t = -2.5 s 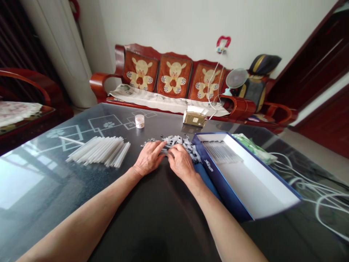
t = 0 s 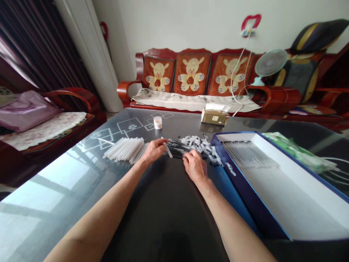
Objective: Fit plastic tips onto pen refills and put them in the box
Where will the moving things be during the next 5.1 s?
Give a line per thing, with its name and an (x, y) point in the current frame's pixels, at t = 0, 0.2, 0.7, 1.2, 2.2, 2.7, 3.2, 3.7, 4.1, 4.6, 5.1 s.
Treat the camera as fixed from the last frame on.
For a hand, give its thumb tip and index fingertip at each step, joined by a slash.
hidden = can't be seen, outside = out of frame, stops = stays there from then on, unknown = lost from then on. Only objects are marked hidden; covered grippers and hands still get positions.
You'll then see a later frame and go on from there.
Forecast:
translucent white pen barrel: hidden (168, 146) (168, 140) (166, 139) (161, 143) (165, 152) (167, 154) (166, 154) (162, 152) stops
right hand: (184, 158)/(182, 158) (185, 158)/(184, 159) (187, 156)/(186, 157) (190, 153)/(187, 149) (195, 150)/(191, 147) (188, 151)/(185, 148) (186, 151)/(184, 151) (186, 152)/(180, 152) (186, 142)/(183, 142) (180, 135)/(179, 136) (180, 141)/(180, 139)

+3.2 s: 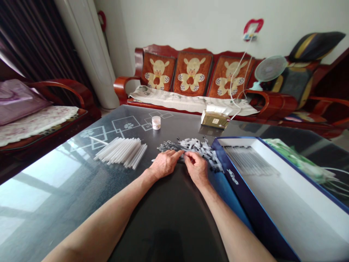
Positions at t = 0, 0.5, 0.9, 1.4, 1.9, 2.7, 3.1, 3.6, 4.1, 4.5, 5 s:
translucent white pen barrel: (166, 157) (164, 157) (160, 155) (159, 154) (160, 154) (161, 151) (161, 152) (162, 151) (162, 151) (163, 151) (173, 147)
left hand: (177, 158)/(183, 152) (176, 156)/(181, 150) (173, 152)/(176, 148) (171, 151)/(174, 147) (172, 150)/(174, 148) (173, 151)/(175, 150) (173, 151)/(175, 151) (173, 151)/(176, 151) (175, 153)/(177, 151) (175, 153)/(178, 153) (173, 150)/(174, 145)
right hand: (186, 155)/(184, 155) (187, 157)/(180, 156) (186, 146)/(183, 145) (179, 137)/(178, 138) (180, 144)/(180, 142) (177, 150)/(176, 147) (177, 151)/(175, 148) (177, 150)/(175, 149) (178, 151)/(177, 153) (178, 151)/(177, 155) (180, 146)/(178, 152)

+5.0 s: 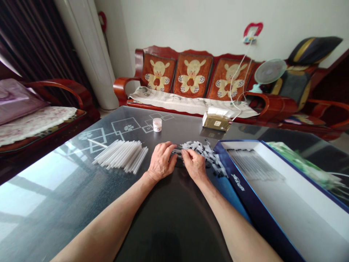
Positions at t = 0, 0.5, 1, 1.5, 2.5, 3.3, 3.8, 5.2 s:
translucent white pen barrel: (176, 151) (164, 149) (166, 151) (180, 161) (183, 162) (185, 163) (187, 164) (236, 166)
translucent plastic pen cap: hidden hidden hidden (201, 165) (192, 164) (191, 165) (191, 165) hidden
left hand: (176, 154)/(177, 149) (165, 141)/(165, 145) (169, 147)/(172, 144) (183, 164)/(183, 163) (183, 165)/(185, 162) (183, 166)/(185, 167) (182, 165)/(184, 167) (172, 153)/(178, 146)
right hand: (183, 150)/(181, 156) (173, 155)/(171, 166) (188, 153)/(185, 158) (201, 166)/(198, 165) (198, 164)/(192, 163) (194, 165)/(192, 162) (193, 164)/(190, 163) (236, 166)/(237, 172)

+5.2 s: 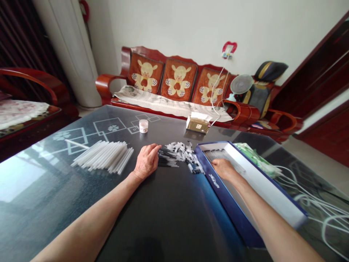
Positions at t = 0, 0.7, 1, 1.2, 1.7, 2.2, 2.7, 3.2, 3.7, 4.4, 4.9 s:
translucent white pen barrel: hidden hidden hidden hidden hidden hidden hidden hidden (132, 152) (137, 158) (140, 170)
thin pen refill: hidden hidden hidden hidden hidden hidden hidden hidden hidden (170, 175) (162, 165)
left hand: (156, 153)/(162, 146) (156, 153)/(162, 150) (156, 154)/(162, 150) (156, 154)/(162, 150) (157, 154)/(162, 151) (157, 154)/(162, 151) (156, 154)/(162, 151) (139, 150)/(140, 152) (133, 159)/(131, 160) (132, 162)/(137, 162) (138, 166)/(142, 169)
right hand: (211, 163)/(212, 169) (203, 153)/(203, 150) (192, 153)/(188, 149) (188, 153)/(188, 148) (192, 157)/(191, 153) (193, 159)/(193, 156) (195, 163)/(193, 157) (194, 161)/(191, 161) (192, 157)/(190, 150) (177, 165)/(170, 161) (167, 170)/(160, 167)

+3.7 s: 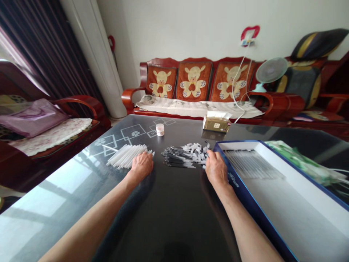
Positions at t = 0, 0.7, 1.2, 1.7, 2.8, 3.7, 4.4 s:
translucent white pen barrel: (151, 154) (155, 159) (158, 170) (177, 162) (169, 168) (167, 167) (166, 165)
thin pen refill: hidden (185, 175) (176, 165) (188, 159) hidden hidden hidden
left hand: (151, 160)/(150, 161) (151, 163)/(155, 162) (156, 166)/(159, 169) (175, 165)/(179, 163) (181, 168)/(182, 165) (179, 166)/(182, 160) (177, 164)/(181, 159)
right hand: (209, 158)/(206, 151) (192, 166)/(184, 161) (181, 170)/(175, 167) (195, 159)/(196, 158) (184, 165)/(184, 164) (195, 156)/(195, 158) (202, 159)/(197, 156)

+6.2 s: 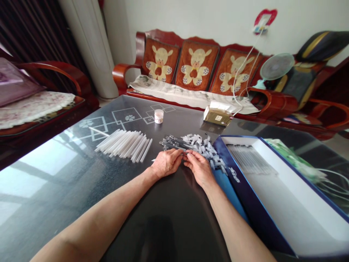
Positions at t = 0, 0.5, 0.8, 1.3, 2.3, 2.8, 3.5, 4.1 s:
translucent white pen barrel: (167, 156) (167, 157) (167, 157) (168, 153) (170, 153) (178, 152) (175, 143) (175, 154)
left hand: (181, 157)/(184, 152) (182, 158)/(183, 155) (181, 158)/(182, 158) (182, 156)/(183, 155) (183, 159)/(184, 157) (182, 154)/(181, 152) (175, 148)/(178, 139) (180, 155)/(181, 151)
right hand: (188, 154)/(187, 152) (185, 155)/(184, 152) (184, 156)/(183, 153) (185, 154)/(183, 155) (186, 154)/(184, 159) (188, 152)/(186, 154) (180, 161)/(178, 163) (203, 157)/(202, 152)

